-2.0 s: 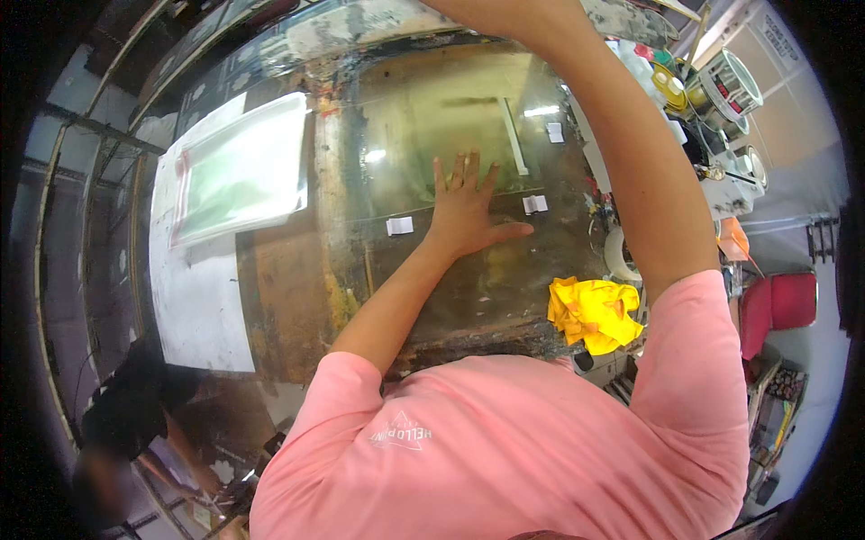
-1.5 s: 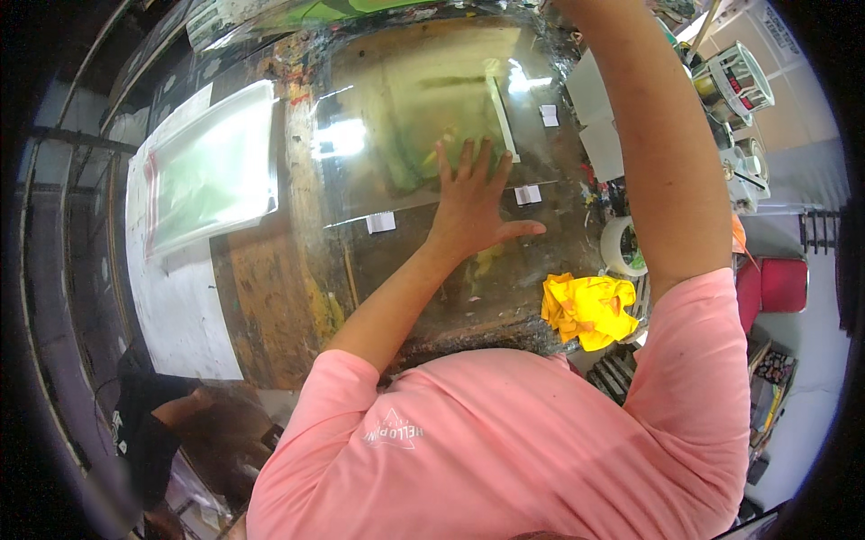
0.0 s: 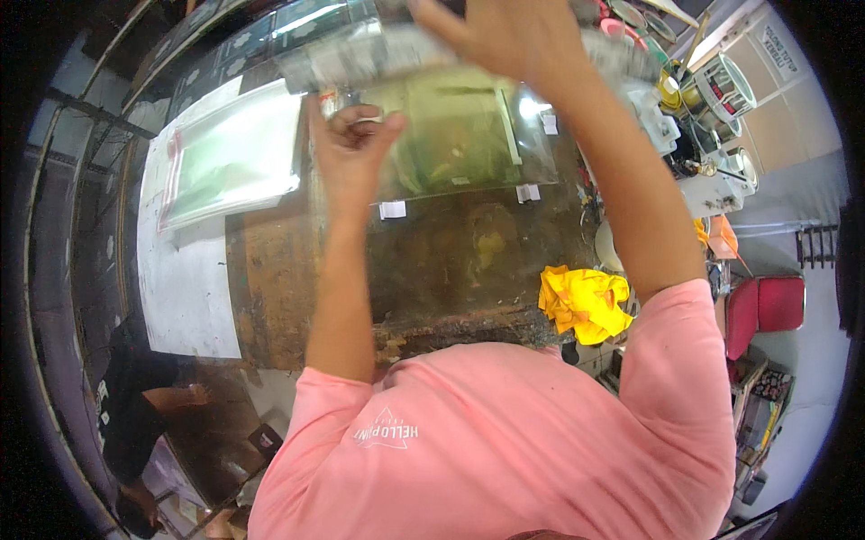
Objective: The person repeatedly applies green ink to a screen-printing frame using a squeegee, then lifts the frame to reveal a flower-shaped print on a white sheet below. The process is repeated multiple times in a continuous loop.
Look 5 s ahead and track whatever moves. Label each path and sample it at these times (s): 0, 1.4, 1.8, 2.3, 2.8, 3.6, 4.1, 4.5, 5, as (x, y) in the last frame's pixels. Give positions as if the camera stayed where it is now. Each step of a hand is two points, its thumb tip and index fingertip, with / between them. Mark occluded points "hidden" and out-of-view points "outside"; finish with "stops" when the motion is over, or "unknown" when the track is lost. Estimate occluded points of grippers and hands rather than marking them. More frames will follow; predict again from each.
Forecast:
screen-printing frame: (453, 51) (449, 102) (455, 107) (451, 31) outside (402, 14) outside outside outside
wooden squeegee: hidden (438, 48) (467, 181) outside outside outside outside outside hidden
clear plastic sheet: (453, 142) (453, 142) (453, 142) (453, 142) (450, 84) (170, 254) (184, 457) stops
clear plastic sheet: hidden hidden hidden hidden hidden hidden (205, 162) (294, 155) (427, 123)
left hand: (411, 119)/(365, 99) (414, 211)/(354, 161) (410, 221)/(353, 177) (410, 178)/(350, 138) (388, 111)/(358, 85) (203, 240)/(162, 236) (268, 187)/(263, 179) (393, 146)/(390, 146) (511, 213)/(471, 145)
right hand: (419, 18)/outside (422, 56)/(429, 44) (452, 194)/(466, 169) outside outside outside outside outside outside

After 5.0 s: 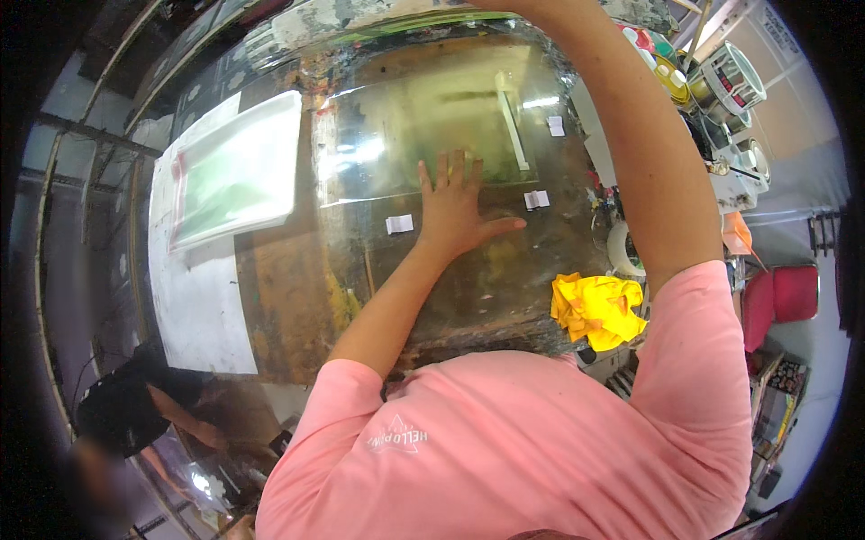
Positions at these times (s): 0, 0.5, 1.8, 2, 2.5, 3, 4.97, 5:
screen-printing frame: (406, 13) (402, 20) (400, 108) (390, 73) (410, 47) (444, 83) (465, 102) (463, 94)
wooden squeegee: hidden hidden (413, 52) (420, 47) (437, 38) (453, 30) (474, 85) (471, 72)
clear plastic sheet: (426, 138) (451, 143) (444, 155) (446, 150) (453, 149) stops
left hand: (518, 225)/(474, 156) (545, 221)/(505, 156) (501, 267)/(459, 198) (502, 259)/(461, 190) (516, 247)/(481, 189) (379, 161)/(342, 134) (379, 183)/(307, 154) (376, 172)/(297, 142)
right hand: outside outside (388, 59)/(444, 40) (382, 25)/(445, 16) outside (408, 47)/(441, 7) (433, 117)/(462, 86) (426, 80)/(462, 55)

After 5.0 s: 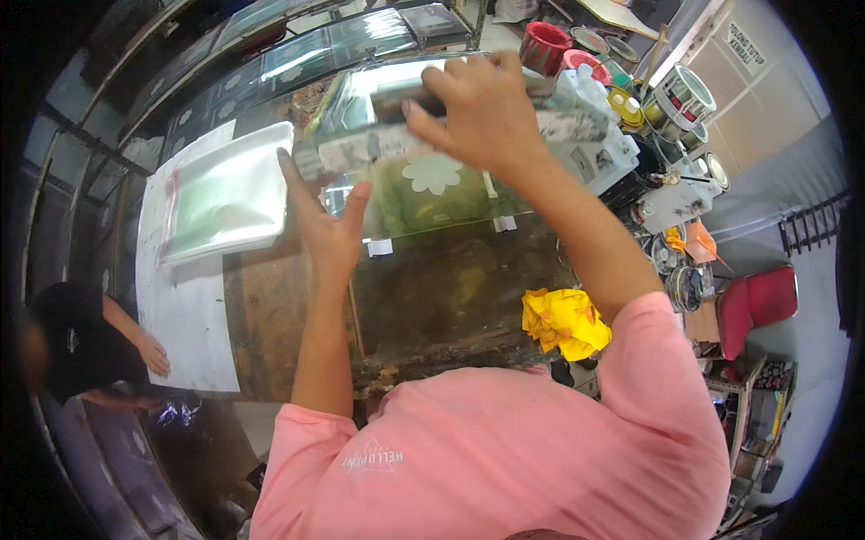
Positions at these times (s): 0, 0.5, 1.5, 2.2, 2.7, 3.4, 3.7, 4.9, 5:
screen-printing frame: (439, 121) (418, 27) (376, 73) (397, 46) (416, 47) (389, 53) (404, 63) (422, 147) (421, 147)
wooden squeegee: (446, 103) (426, 79) (382, 31) (407, 7) hidden hidden hidden (405, 90) (407, 84)
clear plastic sheet: (432, 178) (432, 178) (194, 304) (159, 423) (159, 423) hidden hidden hidden hidden
clear plastic sheet: hidden hidden hidden (224, 194) (418, 158) (427, 158) (429, 169) hidden hidden
left hand: (367, 185)/(300, 159) (403, 211)/(357, 184) (189, 273)/(161, 263) (265, 196)/(264, 193) (499, 235)/(464, 177) (512, 236)/(479, 177) (488, 209)/(446, 163) (397, 254)/(344, 210) (398, 253)/(344, 210)
right hand: (412, 108)/(440, 90) outside (371, 29)/(400, 5) (383, 9)/(427, 10) (397, 6)/(434, 12) outside (395, 12)/(434, 12) (390, 93)/(407, 89) (391, 91)/(405, 83)

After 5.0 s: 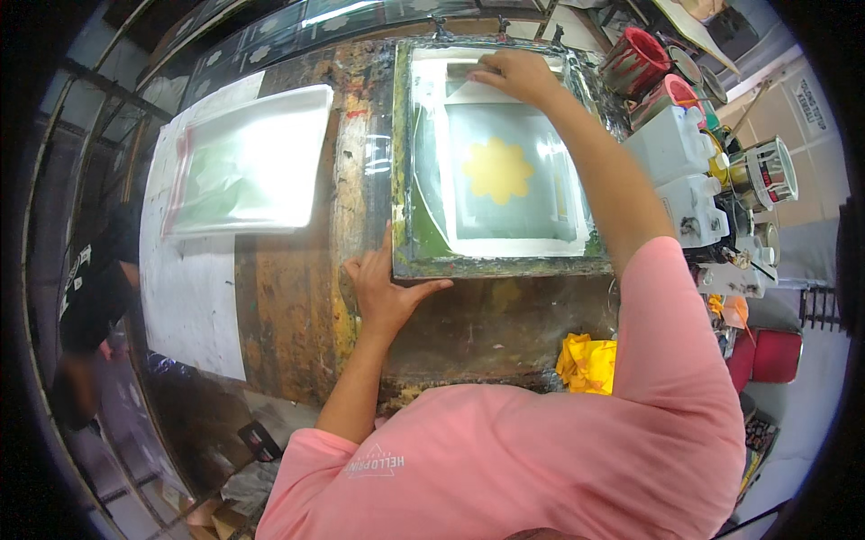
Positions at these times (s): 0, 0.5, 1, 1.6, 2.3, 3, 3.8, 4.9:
screen-printing frame: (497, 162) (513, 186) (569, 165) (554, 25) (514, 99) (529, 85) (565, 80) (534, 181)
wooden squeegee: (487, 74) (515, 263) (605, 115) (584, 78) (554, 34) (582, 13) hidden (580, 144)
clear plastic sheet: hidden hidden (520, 220) (554, 185) (209, 309) (182, 500) (182, 500) hidden
clear plastic sheet: hidden hidden hidden hidden hidden (238, 178) (477, 180) (496, 191)
left hand: (450, 287)/(391, 225) (451, 299)/(390, 244) (459, 267)/(384, 199) (436, 169)/(399, 131) (154, 300)/(126, 300) (267, 218)/(263, 207) (564, 293)/(540, 215) (449, 229)/(387, 170)
right hand: (468, 79)/(483, 70) (500, 274)/(521, 250) (568, 109)/(607, 101) outside (554, 39)/(590, 5) (571, 1)/(637, 48) (580, 12)/(609, 30) (544, 135)/(577, 99)

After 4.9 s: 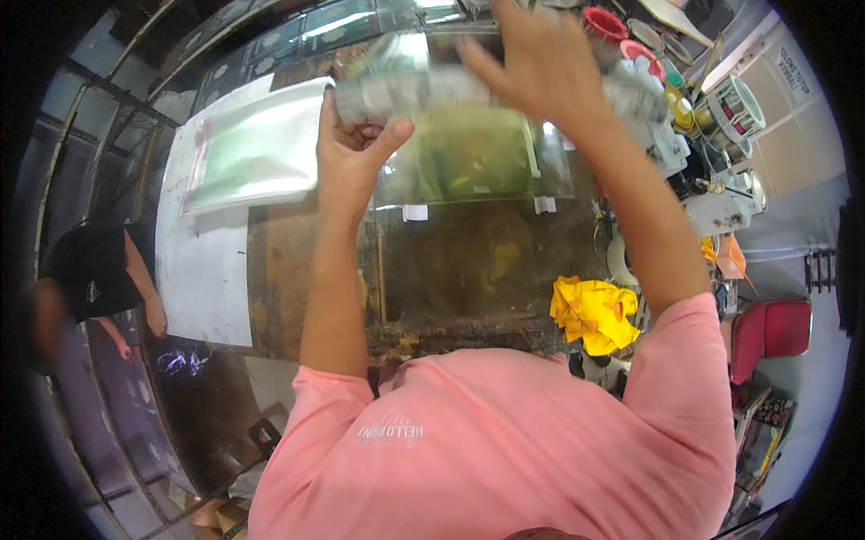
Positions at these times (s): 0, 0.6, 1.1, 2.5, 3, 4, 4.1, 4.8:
screen-printing frame: (473, 84) (469, 113) (469, 110) (478, 14) (468, 9) (442, 10) (442, 6) (484, 11)
wooden squeegee: (493, 47) (478, 181) (458, 45) hidden hidden outside outside hidden
clear plastic sheet: (473, 155) (473, 155) (473, 155) (473, 155) (398, 133) (135, 311) stops
clear plastic sheet: hidden hidden hidden hidden hidden (249, 149) (249, 147) (462, 136)
left hand: (416, 125)/(374, 102) (431, 225)/(387, 182) (431, 216)/(378, 162) (447, 198)/(398, 158) (301, 164)/(279, 144) (272, 166)/(267, 161) (256, 151)/(261, 152) (542, 221)/(518, 155)
right hand: (461, 40)/(488, 23) (469, 198)/(477, 179) (447, 49)/(456, 44) outside outside outside outside outside

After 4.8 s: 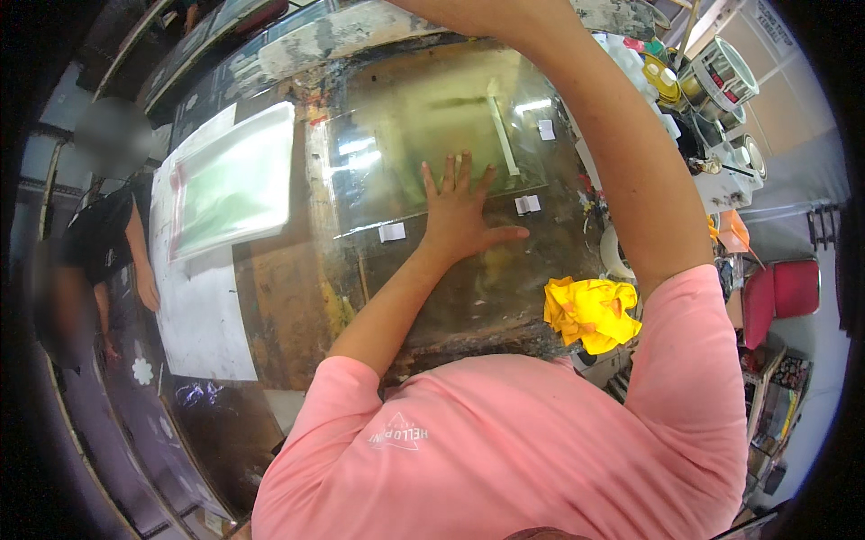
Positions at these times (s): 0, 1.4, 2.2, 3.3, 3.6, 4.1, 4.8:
screen-printing frame: (406, 24) (432, 147) (430, 126) (400, 36) (400, 13) (385, 33) (321, 37)
wooden squeegee: hidden (451, 226) (416, 69) hidden hidden hidden outside
clear plastic sheet: (430, 148) hidden hidden (442, 141) (442, 141) (351, 164) (160, 301)
left hand: (522, 236)/(490, 165) (407, 262)/(357, 228) (408, 250)/(350, 203) (413, 237)/(360, 199) (424, 228)/(368, 192) (260, 215)/(238, 195) (258, 227)/(243, 207)
right hand: outside (436, 242)/(449, 221) (399, 79)/(410, 65) outside outside outside outside

